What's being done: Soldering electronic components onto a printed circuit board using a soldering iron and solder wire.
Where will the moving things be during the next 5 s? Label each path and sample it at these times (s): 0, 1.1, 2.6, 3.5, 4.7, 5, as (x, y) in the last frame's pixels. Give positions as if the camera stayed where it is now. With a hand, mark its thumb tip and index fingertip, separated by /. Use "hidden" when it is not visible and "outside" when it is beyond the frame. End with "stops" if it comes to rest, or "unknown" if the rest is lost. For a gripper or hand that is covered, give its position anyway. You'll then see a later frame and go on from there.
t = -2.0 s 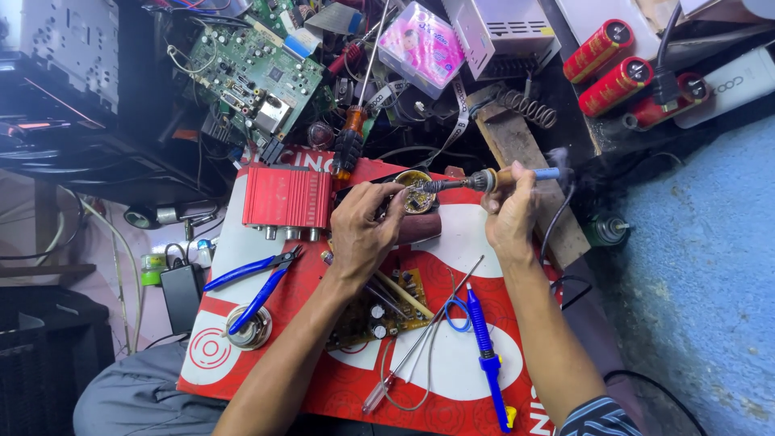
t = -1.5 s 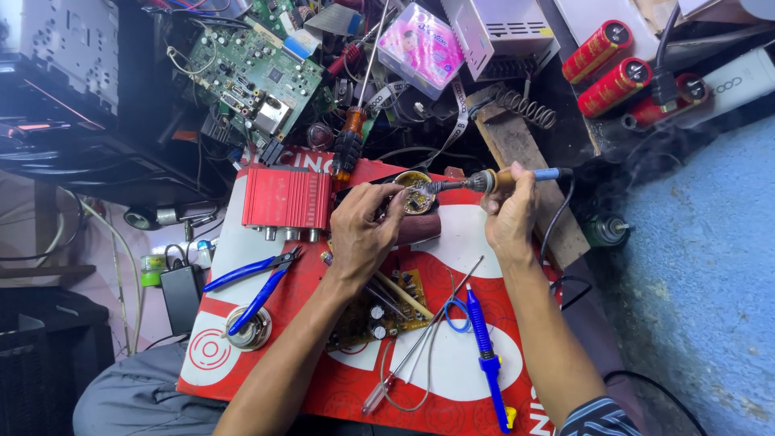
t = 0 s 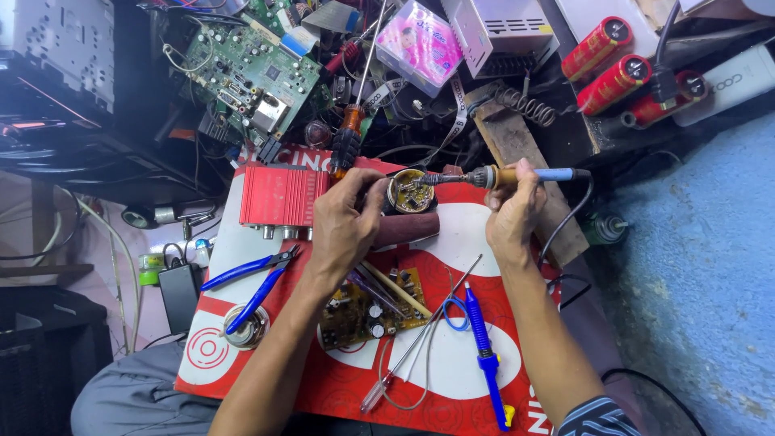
soldering iron with blue handle: (499, 177) (503, 179) (512, 173) (522, 178) stops
small green and tan circuit board: hidden (356, 242) (365, 207) (392, 180) (392, 189) (391, 188)
left hand: (384, 182)/(387, 184) (349, 268)/(339, 256) (360, 224)/(350, 194) (406, 189)/(385, 157) (406, 208)/(386, 192) (410, 201)/(387, 183)
right hand: (524, 159)/(504, 169) (530, 166)/(507, 179) (543, 163)/(516, 170) (561, 170)/(531, 174) stops

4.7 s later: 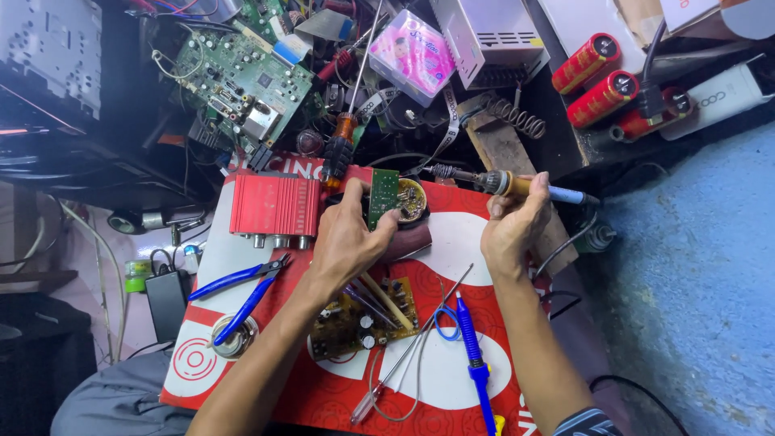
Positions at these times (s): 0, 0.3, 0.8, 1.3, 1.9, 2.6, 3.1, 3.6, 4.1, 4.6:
small green and tan circuit board: (384, 197) (383, 196) (386, 195) (401, 200) (403, 201) (393, 197) (397, 193) (410, 197) (407, 203) (404, 206)
left hand: (398, 216)/(378, 201) (401, 210)/(379, 192) (399, 209)/(375, 184) (399, 212)/(383, 200) (403, 213)/(388, 200) (403, 204)/(383, 181) (401, 206)/(382, 176) (403, 214)/(398, 200) (407, 218)/(381, 210) (403, 213)/(379, 204)

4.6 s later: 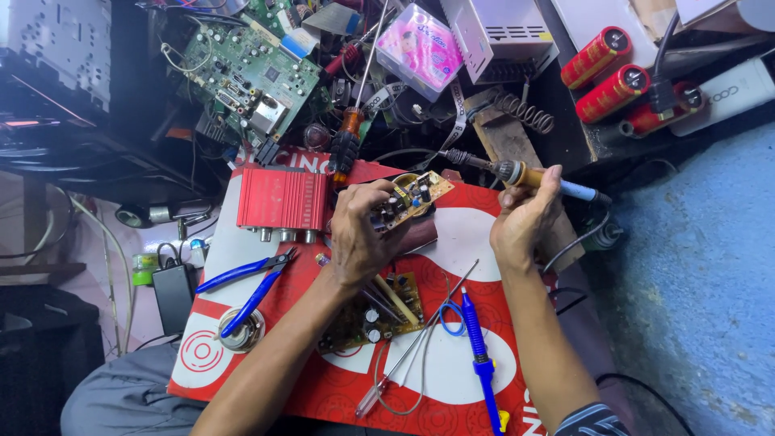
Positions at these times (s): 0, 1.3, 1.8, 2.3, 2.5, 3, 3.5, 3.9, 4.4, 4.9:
small green and tan circuit board: (412, 201) (414, 201) (397, 189) (398, 188) (398, 190) (403, 188) (402, 192) (399, 190) (405, 190) (412, 187)
left hand: (411, 208)/(387, 198) (409, 212)/(402, 190) (396, 191)/(382, 162) (367, 173)/(382, 166) (369, 173)/(384, 165) (396, 189)/(393, 165) (393, 196)/(397, 171) (395, 205)/(395, 169) (392, 208)/(398, 181) (406, 212)/(412, 207)

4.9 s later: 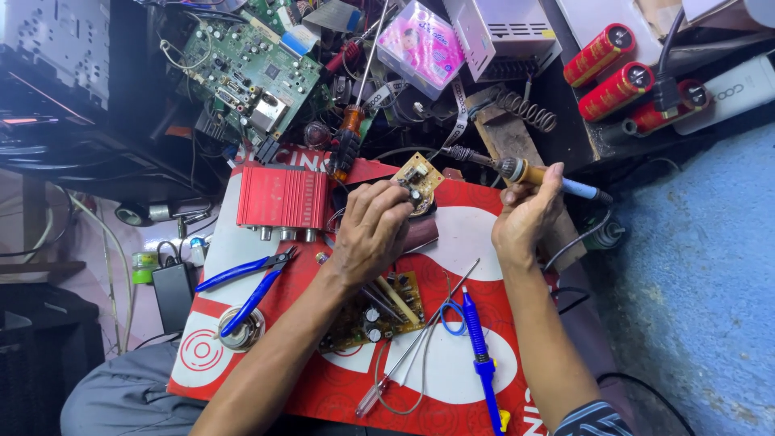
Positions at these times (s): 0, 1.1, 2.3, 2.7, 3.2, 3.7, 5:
soldering iron with blue handle: (522, 172) (520, 171) (521, 173) (520, 173) (518, 174) (517, 175) (490, 181)
small green and tan circuit board: (413, 185) (411, 185) (391, 185) (394, 189) (394, 190) (393, 182) (403, 184)
left hand: (406, 210)/(412, 205) (405, 206)/(414, 189) (379, 177)/(385, 155) (378, 194)/(382, 157) (384, 191)/(388, 164) (394, 188)/(388, 163) (389, 182)/(386, 163)
right hand: (558, 167)/(529, 170) (558, 165)/(528, 168) (560, 168)/(530, 170) (559, 169)/(529, 171) (558, 168)/(529, 171) (556, 169)/(524, 172) (514, 171)/(493, 175)

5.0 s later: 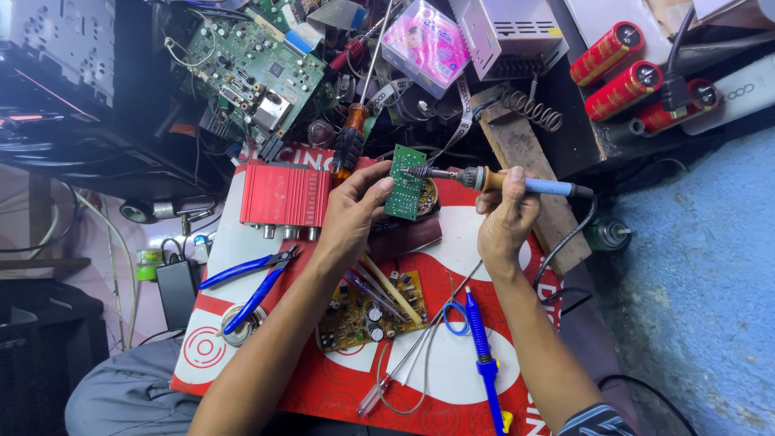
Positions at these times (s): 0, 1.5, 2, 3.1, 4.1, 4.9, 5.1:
soldering iron with blue handle: (494, 180) (494, 184) (494, 183) (494, 185) (490, 197) (492, 189) (491, 184)
right hand: (518, 171)/(497, 174) (501, 173)/(498, 174) (502, 174)/(497, 172) (507, 175)/(495, 180) (496, 190)/(494, 189) (501, 181)/(496, 181) (505, 175)/(495, 178)

